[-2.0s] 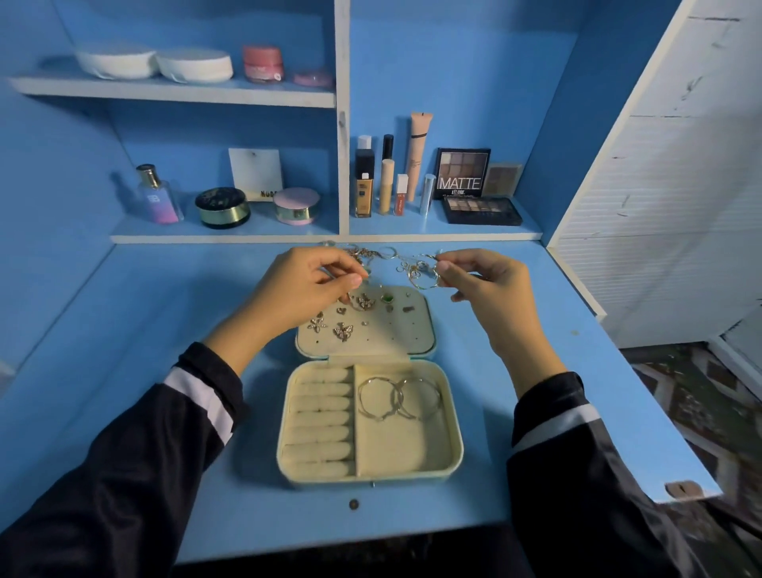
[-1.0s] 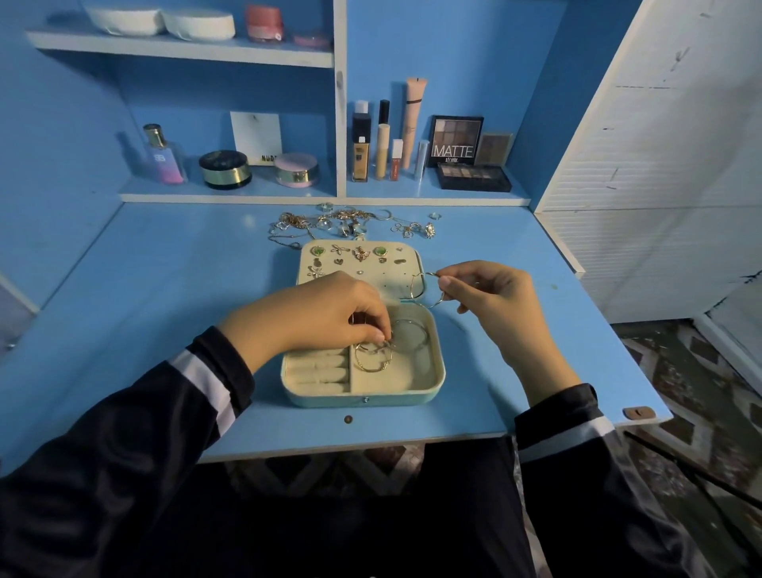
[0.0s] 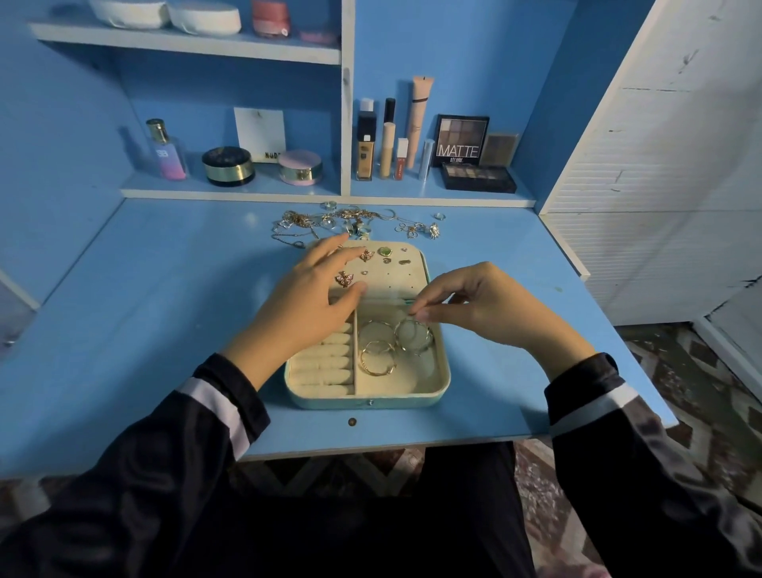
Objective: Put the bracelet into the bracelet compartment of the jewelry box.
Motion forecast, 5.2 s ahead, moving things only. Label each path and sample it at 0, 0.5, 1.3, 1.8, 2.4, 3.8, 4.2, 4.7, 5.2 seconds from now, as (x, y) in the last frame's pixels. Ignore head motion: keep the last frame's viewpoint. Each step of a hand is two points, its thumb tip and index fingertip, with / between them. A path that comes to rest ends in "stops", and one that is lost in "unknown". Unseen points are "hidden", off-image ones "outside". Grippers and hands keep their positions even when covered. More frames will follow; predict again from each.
gold twisted hoop bracelet: (413, 333) (409, 353) stops
small silver open bracelet: hidden hidden hidden hidden hidden (359, 197) (365, 203) (370, 254) (384, 356)
small silver open bracelet: (387, 214) (387, 214) (387, 214) (387, 214) (382, 213) (390, 202) (400, 203) (417, 244) (430, 277)
left hand: (363, 280)/(363, 245) (363, 281)/(351, 240) (354, 264)/(353, 235) (354, 200)/(360, 196) (358, 207)/(357, 204) (356, 187)/(361, 185) (358, 195)/(364, 189) (365, 247)/(372, 239) (391, 346)/(400, 344)
right hand: (417, 315)/(412, 311) (410, 334)/(399, 332) (419, 296)/(409, 290) (415, 215)/(412, 211) (390, 210)/(387, 207) (399, 192)/(397, 196) (411, 195)/(409, 202) (430, 233)/(427, 241) (441, 265)/(438, 272)

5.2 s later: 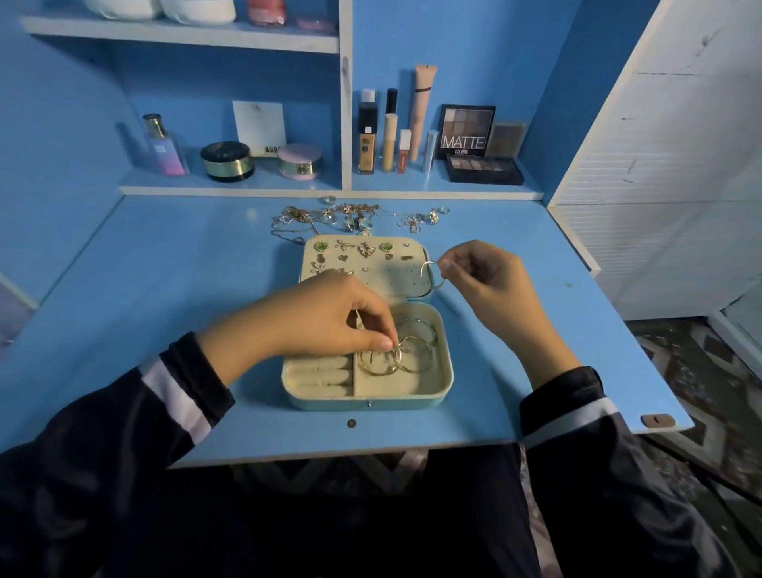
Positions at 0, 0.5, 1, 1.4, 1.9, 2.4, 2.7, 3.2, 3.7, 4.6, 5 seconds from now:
small silver open bracelet: (385, 356) (381, 380) stops
small silver open bracelet: (432, 274) (429, 281) (425, 284) (407, 329) (413, 375) stops
left hand: (392, 346)/(401, 344) (393, 370)/(402, 369) (393, 363)/(404, 347) (357, 290)/(358, 251) (358, 290)/(352, 251) (356, 289)/(351, 251) (354, 287)/(349, 249) (322, 255)/(323, 228) (321, 250)/(322, 223) (315, 253)/(318, 231) (309, 246)/(314, 214)
right hand: (444, 262)/(441, 269) (442, 269)/(438, 275) (436, 272)/(435, 277) (412, 310)/(409, 316) (409, 355)/(400, 357) (404, 360)/(391, 362) (407, 333)/(398, 325) (421, 255)/(422, 236) (411, 252)/(414, 231) (403, 253)/(402, 234) (413, 237)/(411, 216)

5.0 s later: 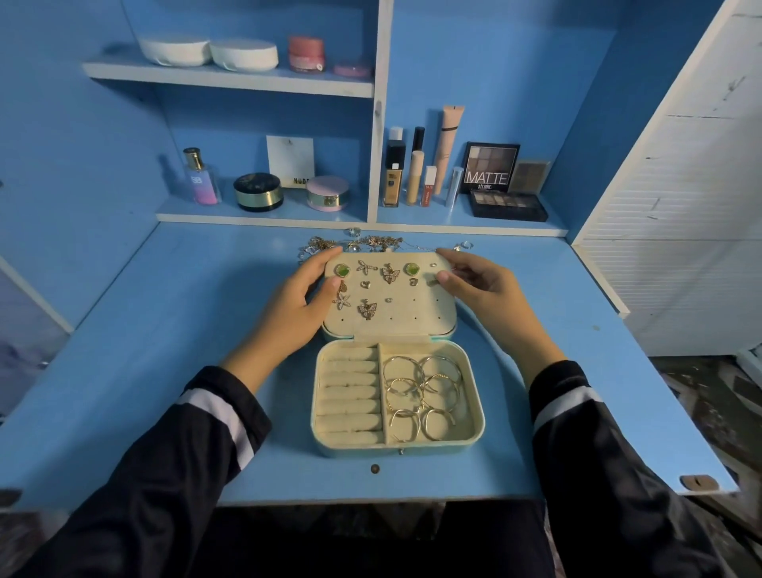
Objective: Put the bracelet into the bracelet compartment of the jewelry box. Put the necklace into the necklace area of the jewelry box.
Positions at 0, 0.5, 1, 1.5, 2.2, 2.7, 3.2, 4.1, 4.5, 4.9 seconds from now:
cream hinged earring panel of the jewelry box: (389, 294) (393, 291) (401, 307) (401, 353) (398, 372) (400, 367) stops
left hand: (336, 280)/(342, 248) (332, 246)/(346, 238) (335, 263)/(357, 244) (331, 357)/(327, 306) (334, 394)/(321, 331) (339, 384)/(325, 324) (327, 305)/(339, 293) (390, 240)/(392, 237) (388, 241)/(394, 237) (392, 227)/(396, 226)
right hand: (440, 275)/(437, 253) (464, 251)/(454, 250) (474, 270)/(467, 271) (479, 367)/(462, 341) (466, 423)/(464, 351) (459, 452)/(461, 341) (479, 323)/(468, 315) (409, 237)/(408, 239) (414, 239)/(411, 241) (420, 210)/(414, 213)

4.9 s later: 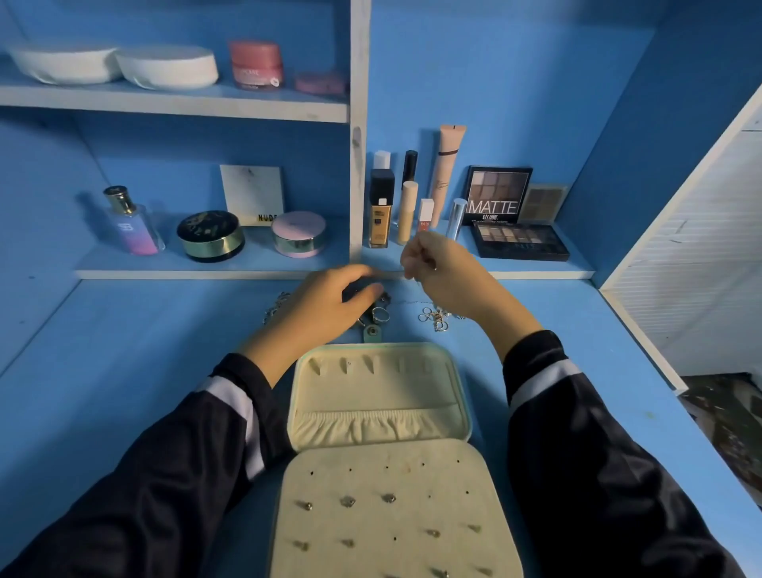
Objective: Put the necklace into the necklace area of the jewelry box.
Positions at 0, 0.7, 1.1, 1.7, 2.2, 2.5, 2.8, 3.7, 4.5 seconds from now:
thin silver pendant necklace: (393, 284) (405, 293) (419, 287) (419, 282) (405, 284) (404, 281) (401, 287) (400, 407) (406, 391)
left hand: (381, 284)/(385, 279) (386, 274)/(390, 272) (364, 260)/(370, 254) (348, 256)/(352, 250) (346, 229)/(353, 225) (345, 220)/(352, 216) (343, 214)/(351, 210) (328, 297)/(336, 296) (403, 314)/(409, 311)
right hand: (416, 260)/(408, 265) (412, 232)/(407, 239) (433, 220)/(425, 229) (439, 214)/(433, 221) (433, 235)/(428, 241) (437, 227)/(431, 234) (427, 238)/(423, 240) (443, 335)/(437, 340) (419, 358)/(414, 327)

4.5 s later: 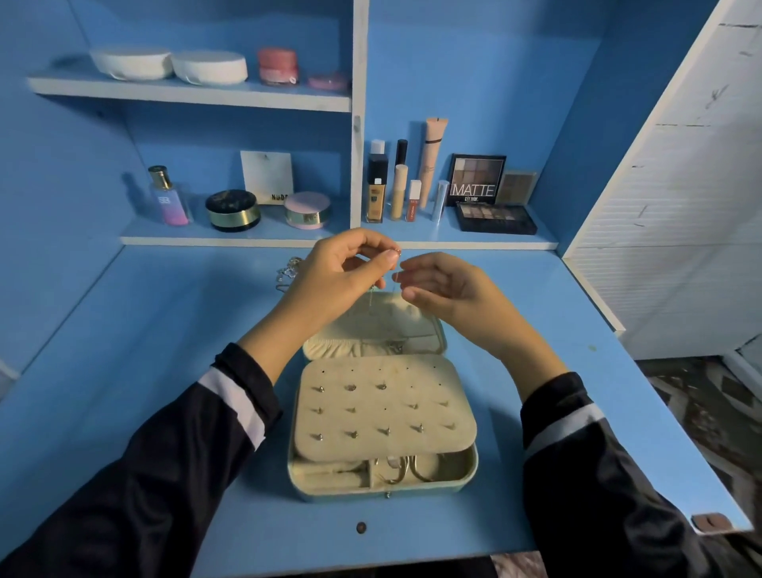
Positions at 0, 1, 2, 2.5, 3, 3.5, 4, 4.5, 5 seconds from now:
thin silver pendant necklace: (395, 316) (401, 326) (403, 329) (404, 329) (403, 331) (401, 333) (395, 340) stops
left hand: (393, 255)/(397, 252) (394, 295)/(402, 291) (397, 296)/(409, 298) (399, 298)/(411, 299) (400, 305)/(410, 307) (394, 322)/(404, 311) (381, 335)/(392, 326) (380, 333)/(392, 325) (385, 342)/(389, 330)
right hand: (405, 291)/(402, 271) (435, 301)/(424, 302) (434, 292)/(418, 301) (435, 294)/(417, 302) (433, 302)/(422, 309) (422, 314)/(416, 312) (408, 343)/(400, 336) (400, 347)/(392, 340) (399, 342)/(394, 336)

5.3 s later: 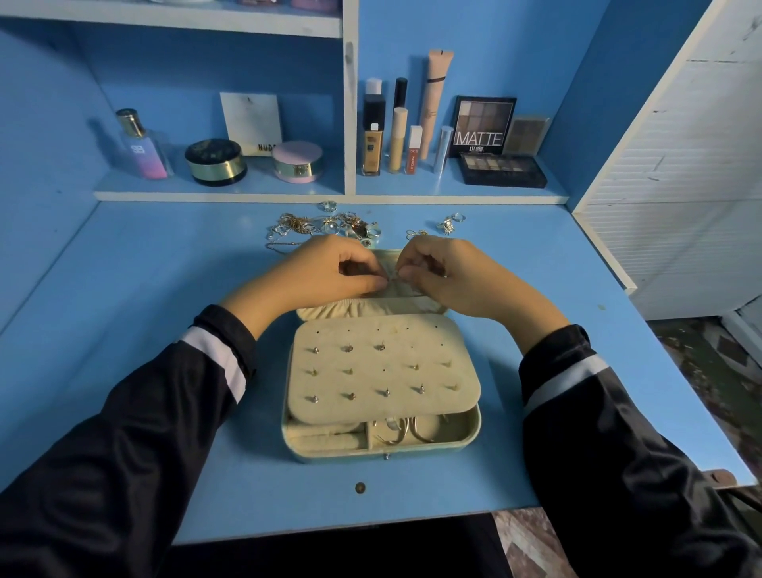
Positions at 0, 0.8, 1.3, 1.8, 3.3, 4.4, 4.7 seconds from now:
thin silver pendant necklace: (393, 281) (426, 249) (429, 249) (431, 249) (411, 287) stops
left hand: (385, 282)/(387, 280) (428, 264)/(435, 253) (406, 267)/(409, 262) (373, 271)/(374, 268) (399, 286)/(403, 274) (402, 291)/(408, 289) (399, 294)/(410, 289)
right hand: (404, 272)/(401, 276) (438, 237)/(428, 235) (445, 232)/(437, 228) (459, 234)/(446, 231) (422, 282)/(416, 282) (427, 292)/(420, 293) (426, 292)/(417, 293)

